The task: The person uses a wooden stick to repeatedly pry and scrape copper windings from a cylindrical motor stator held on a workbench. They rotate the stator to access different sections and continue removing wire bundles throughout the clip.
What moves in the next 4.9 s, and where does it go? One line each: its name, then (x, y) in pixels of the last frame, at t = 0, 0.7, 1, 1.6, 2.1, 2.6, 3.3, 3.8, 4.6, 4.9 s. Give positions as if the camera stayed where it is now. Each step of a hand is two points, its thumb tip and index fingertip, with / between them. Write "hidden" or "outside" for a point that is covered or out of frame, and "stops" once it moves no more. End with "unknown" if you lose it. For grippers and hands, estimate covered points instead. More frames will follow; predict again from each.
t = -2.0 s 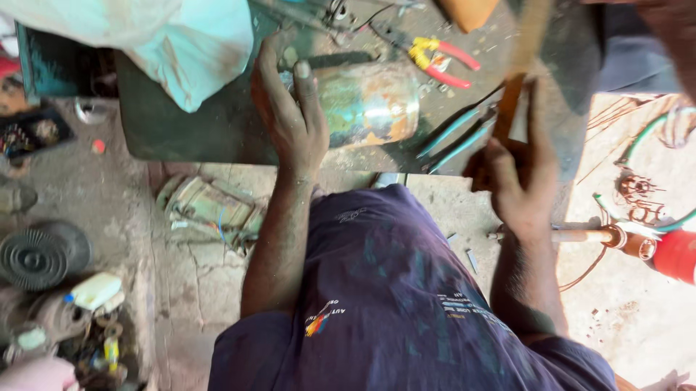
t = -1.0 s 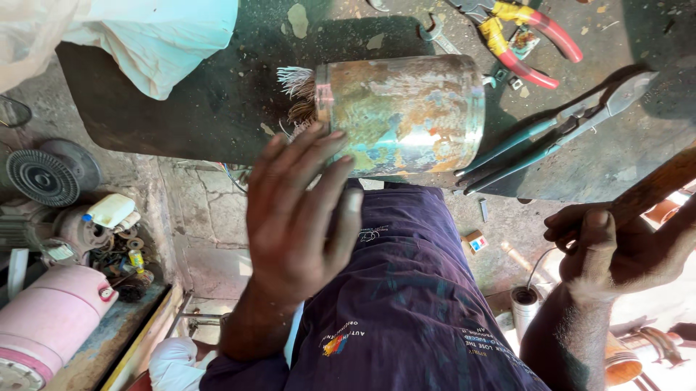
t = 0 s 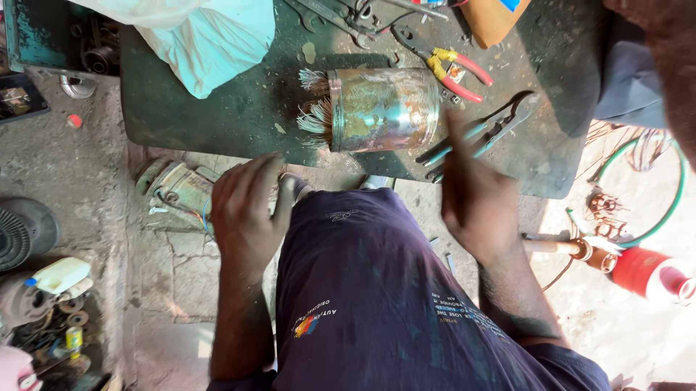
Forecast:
long flat brown stick: (450, 114) (406, 118) (410, 118) (404, 127) (406, 123) (417, 122) (399, 71) (407, 137) (387, 108) (442, 139)
left hand: (290, 176)/(279, 157) (268, 179)/(259, 159) (268, 179)/(257, 160) (266, 178)/(257, 159) (265, 178)/(256, 159) (264, 179)/(255, 160) (264, 179)/(254, 161) (266, 175)/(259, 158) stops
right hand: (448, 170)/(452, 115) (416, 183)/(415, 135) (418, 185)/(427, 133) (418, 203)/(430, 151) (415, 194)/(427, 142) (411, 158)/(421, 107) (399, 149)/(424, 100) (387, 177)/(406, 127) (391, 177)/(410, 130) (413, 180)/(448, 147)

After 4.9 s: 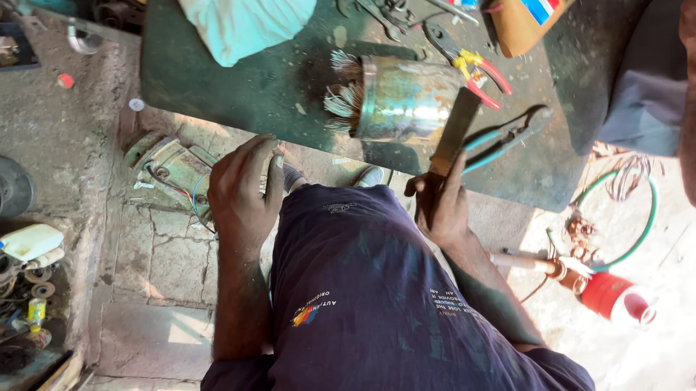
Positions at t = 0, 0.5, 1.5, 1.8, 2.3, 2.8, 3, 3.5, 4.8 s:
long flat brown stick: (452, 139) (470, 138) (453, 127) (434, 97) (457, 80) (471, 79) (461, 80) (433, 74) (480, 71)
left hand: (277, 159)/(273, 141) (290, 164)/(287, 140) stops
right hand: (418, 177)/(459, 147) (433, 182)/(471, 150) (427, 181)/(466, 145) (426, 174)/(453, 132) (437, 152)/(473, 104) (428, 155)/(453, 93) (424, 153)/(453, 96) (421, 142)/(445, 94) (486, 116)/(527, 72)

